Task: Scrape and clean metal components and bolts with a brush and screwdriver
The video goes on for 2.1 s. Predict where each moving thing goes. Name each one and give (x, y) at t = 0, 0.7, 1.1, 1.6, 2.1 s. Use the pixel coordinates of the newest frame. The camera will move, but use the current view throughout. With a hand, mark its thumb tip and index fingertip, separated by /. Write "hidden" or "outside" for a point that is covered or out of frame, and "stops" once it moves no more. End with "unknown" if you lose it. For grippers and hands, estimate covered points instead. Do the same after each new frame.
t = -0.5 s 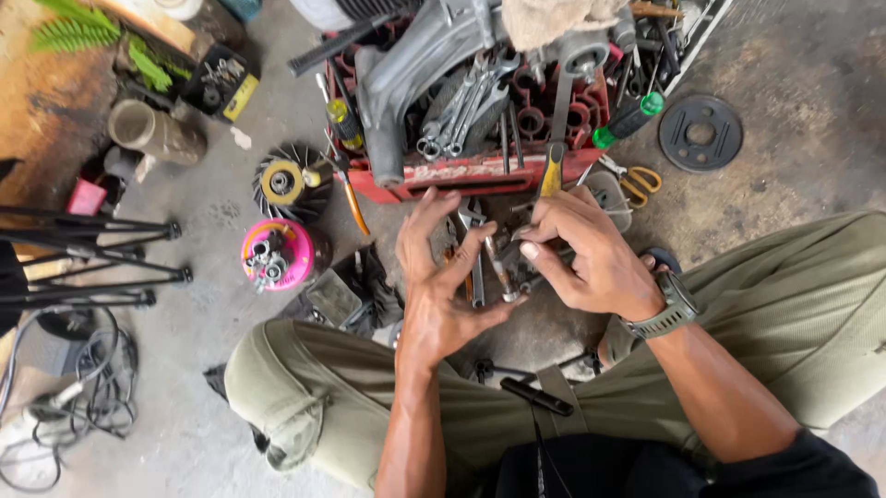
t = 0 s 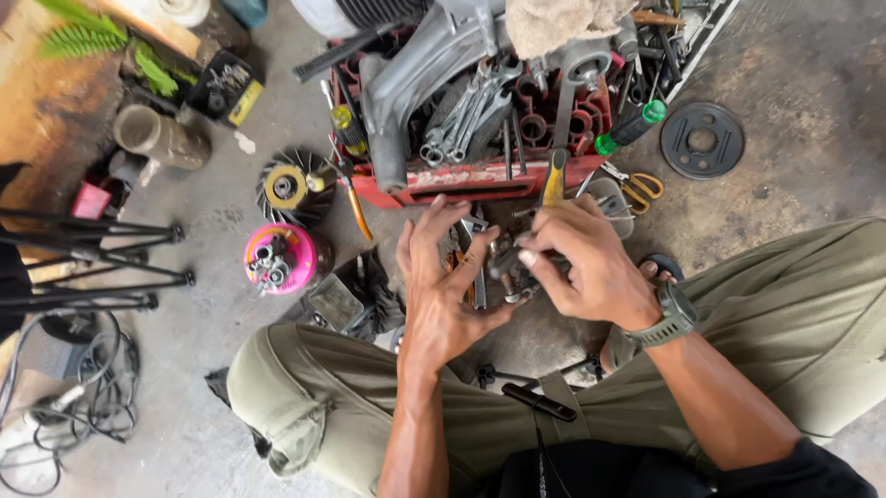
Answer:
left hand: (519, 300)/(500, 233) (501, 295)/(486, 233) (503, 298)/(485, 233) (517, 303)/(492, 239) (524, 307)/(497, 240)

